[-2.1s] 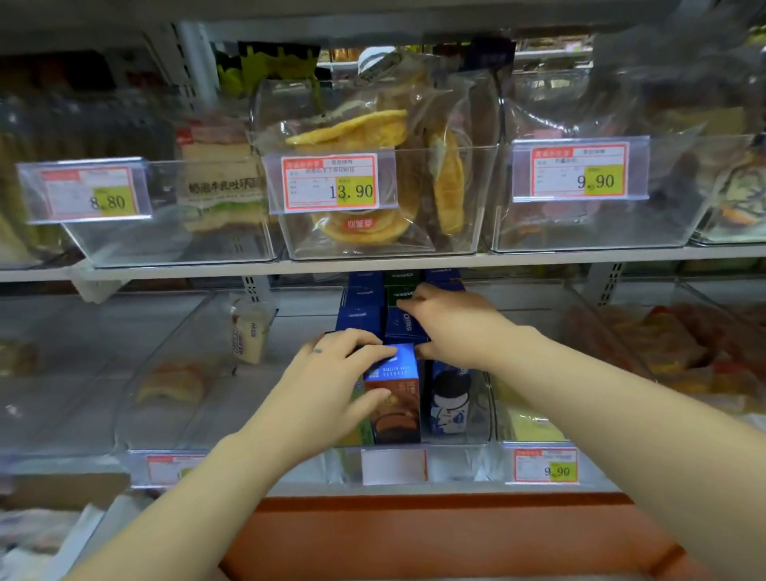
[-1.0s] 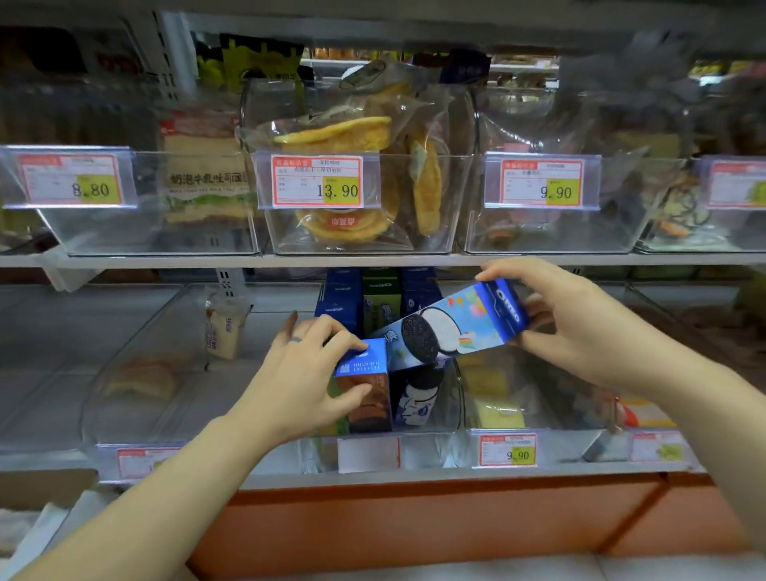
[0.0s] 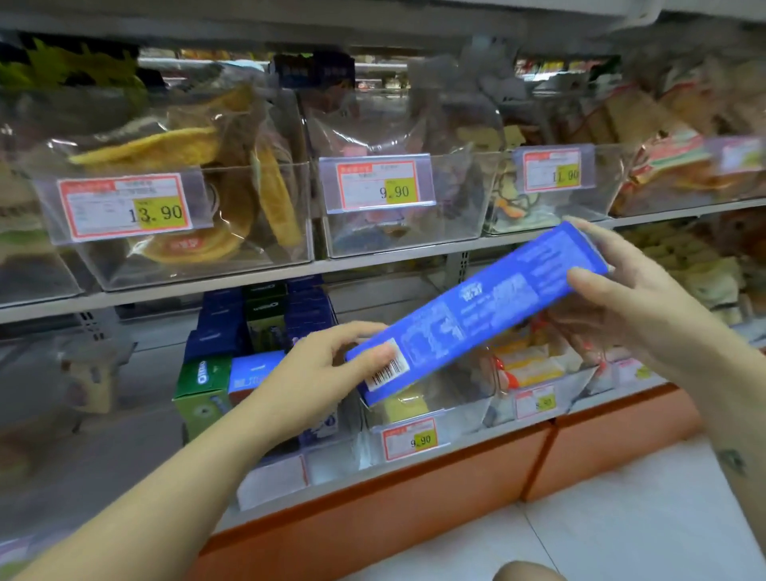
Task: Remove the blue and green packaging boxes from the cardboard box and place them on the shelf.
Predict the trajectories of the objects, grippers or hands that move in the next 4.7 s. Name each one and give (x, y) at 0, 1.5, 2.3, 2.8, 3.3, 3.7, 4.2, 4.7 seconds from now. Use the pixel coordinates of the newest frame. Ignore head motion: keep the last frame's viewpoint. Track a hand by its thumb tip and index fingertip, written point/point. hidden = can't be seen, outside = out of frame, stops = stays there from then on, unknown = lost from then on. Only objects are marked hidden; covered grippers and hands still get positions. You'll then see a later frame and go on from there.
light blue Oreo box: (479, 311) (330, 364) (283, 397) (296, 394) (269, 425) stops
blue and brown chocolate Oreo box: (254, 381) (257, 408) (238, 416) (234, 412) (249, 411) (224, 384) (326, 355) (302, 468)
green Oreo box: (203, 395) (203, 395) (203, 395) (203, 395) (179, 436) (184, 430) (176, 388) (176, 388)
left hand: (401, 344)/(407, 344) (273, 394)/(270, 337) (256, 404)/(259, 339) (254, 400)/(252, 335) (218, 421)/(217, 349) (212, 418)/(200, 349) (267, 402)/(263, 349) (316, 386)/(295, 313)
right hand: (597, 293)/(546, 228) (369, 328)/(370, 254) (303, 393)/(286, 318) (317, 384)/(284, 321) (257, 403)/(240, 334) (250, 345)/(236, 273) (411, 305)/(414, 255) (358, 404)/(341, 317)

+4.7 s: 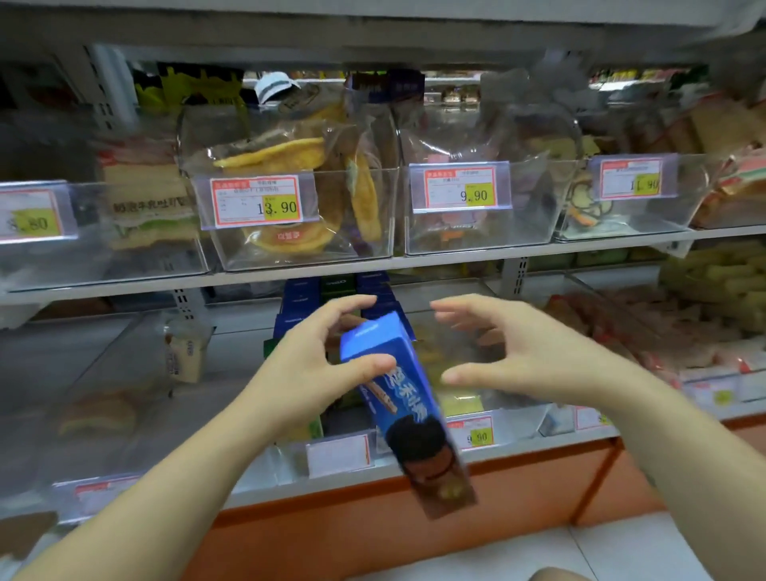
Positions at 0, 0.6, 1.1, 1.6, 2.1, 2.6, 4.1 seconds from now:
blue and brown chocolate Oreo box: (407, 413) (396, 375) (317, 341) (253, 389) (224, 384) stops
green Oreo box: (302, 425) (294, 390) (242, 362) (150, 393) (192, 387) (372, 340) (333, 355)
left hand: (402, 360)/(383, 297) (309, 376)/(297, 323) (219, 362)/(210, 286) (115, 385)/(114, 296) (93, 366)/(132, 279) (283, 373)/(283, 291) (333, 322)/(323, 269)
right hand: (437, 380)/(421, 305) (403, 340)/(405, 280) (344, 321)/(347, 255) (281, 379)/(273, 327) (282, 418)/(275, 347) (459, 343)/(442, 315) (394, 374)/(376, 321)

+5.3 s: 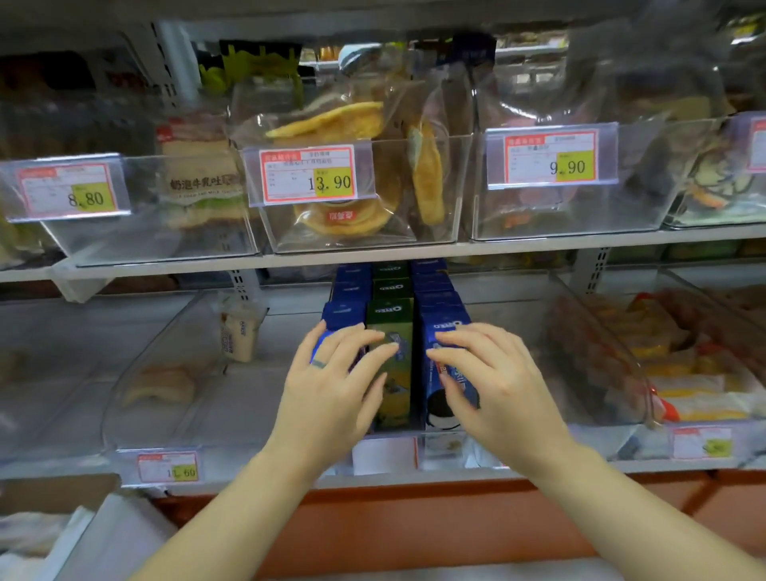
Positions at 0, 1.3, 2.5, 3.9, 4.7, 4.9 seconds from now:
green Oreo box: outside outside outside (316, 438) (441, 391) (409, 314)
left hand: (380, 370)/(389, 343) outside outside (95, 472)/(113, 327) (343, 479)/(350, 420) (317, 394)/(314, 327)
right hand: (444, 370)/(432, 347) outside outside (428, 327)/(422, 422) (462, 346)/(469, 257) (418, 324)/(403, 245)

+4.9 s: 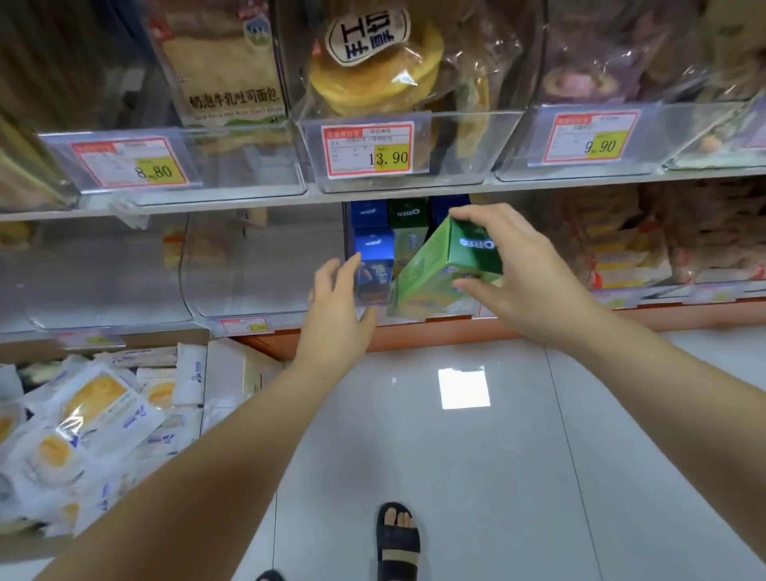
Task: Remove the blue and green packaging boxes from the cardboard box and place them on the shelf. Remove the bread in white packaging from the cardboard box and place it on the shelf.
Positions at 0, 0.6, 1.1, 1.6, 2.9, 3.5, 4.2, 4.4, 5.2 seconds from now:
green Oreo box: (445, 266) (409, 265) (405, 262) (405, 262) hidden hidden hidden hidden hidden
bunch of white bread packets: (78, 425) (78, 425) (78, 425) (78, 425) (78, 425) (78, 437) outside outside outside
left hand: (371, 305)/(359, 250) (369, 303)/(373, 239) (361, 321)/(357, 255) (52, 443)/(70, 406) (44, 436)/(54, 403) (49, 426)/(31, 430) outside outside outside
right hand: (455, 282)/(448, 214) (426, 285)/(404, 240) (409, 298)/(395, 255) (102, 377)/(95, 367) (86, 491)/(86, 408) (92, 471)/(103, 417) outside outside outside

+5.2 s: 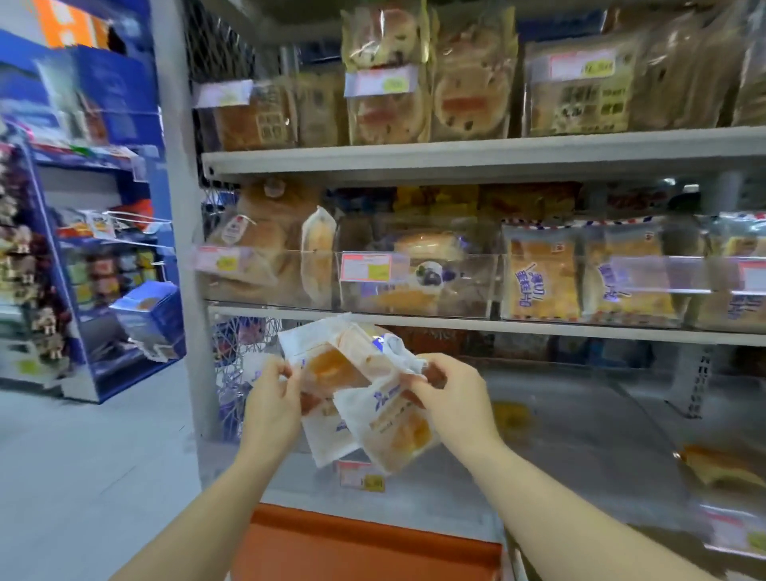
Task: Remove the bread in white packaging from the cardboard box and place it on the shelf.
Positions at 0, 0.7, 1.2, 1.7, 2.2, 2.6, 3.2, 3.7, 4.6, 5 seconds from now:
bunch of white bread packets: (357, 389) (263, 373) (291, 427) (219, 419) (198, 403) (198, 403) (233, 415) (223, 411) stops
white bread packet: hidden hidden hidden (285, 411) (239, 372) (254, 383) (225, 363) (272, 377) (251, 377) hidden
white bread packet: hidden hidden hidden hidden hidden hidden (289, 414) (289, 414) (292, 387) (265, 383)
left hand: (300, 363)/(299, 381) (231, 361)/(234, 361) (250, 412)/(253, 405) (273, 404)/(279, 397) (274, 364)/(291, 356) (276, 406)/(275, 377) (231, 401)/(236, 380) stops
right hand: (404, 368)/(399, 361) (290, 377)/(277, 361) (297, 398)/(288, 389) (302, 407)/(324, 398) (275, 382)/(266, 365) (291, 377)/(302, 334) (253, 369)/(257, 346) (288, 381)/(299, 370) (298, 356)/(301, 364) (280, 374)/(281, 381)

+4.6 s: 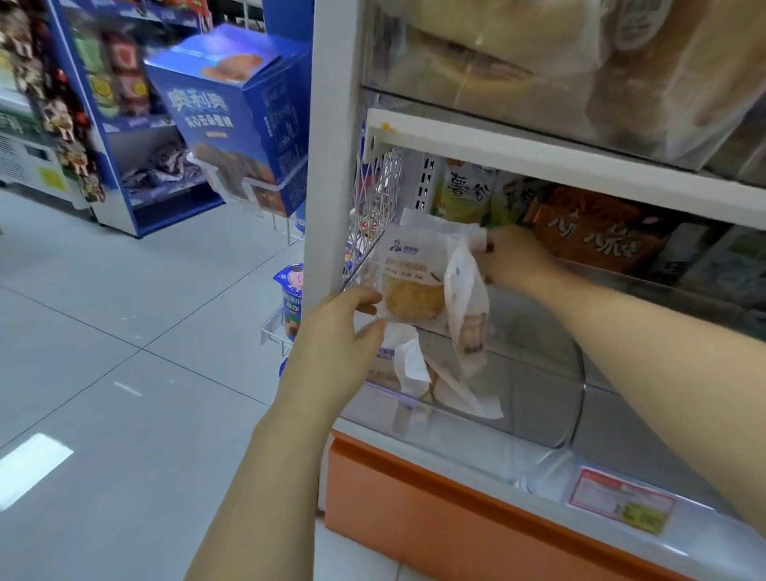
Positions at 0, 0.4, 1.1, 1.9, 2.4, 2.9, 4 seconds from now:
bunch of white bread packets: (401, 365) (396, 359) (400, 360) (402, 351) (441, 310) (429, 330) (577, 428)
white bread packet: (467, 305) (412, 286) (421, 282) hidden hidden hidden hidden
white bread packet: (461, 393) (461, 393) (454, 341) (418, 293) hidden hidden hidden
left hand: (376, 314)/(381, 289) (374, 313)/(383, 288) (373, 322)/(377, 294) (380, 315)/(379, 279) (388, 269)/(388, 264) (383, 287)/(396, 260) outside
right hand: (470, 251)/(470, 265) (429, 274)/(424, 283) (477, 321)/(478, 329) (441, 317)/(451, 278) (458, 285)/(445, 265) (459, 306)/(446, 293) outside

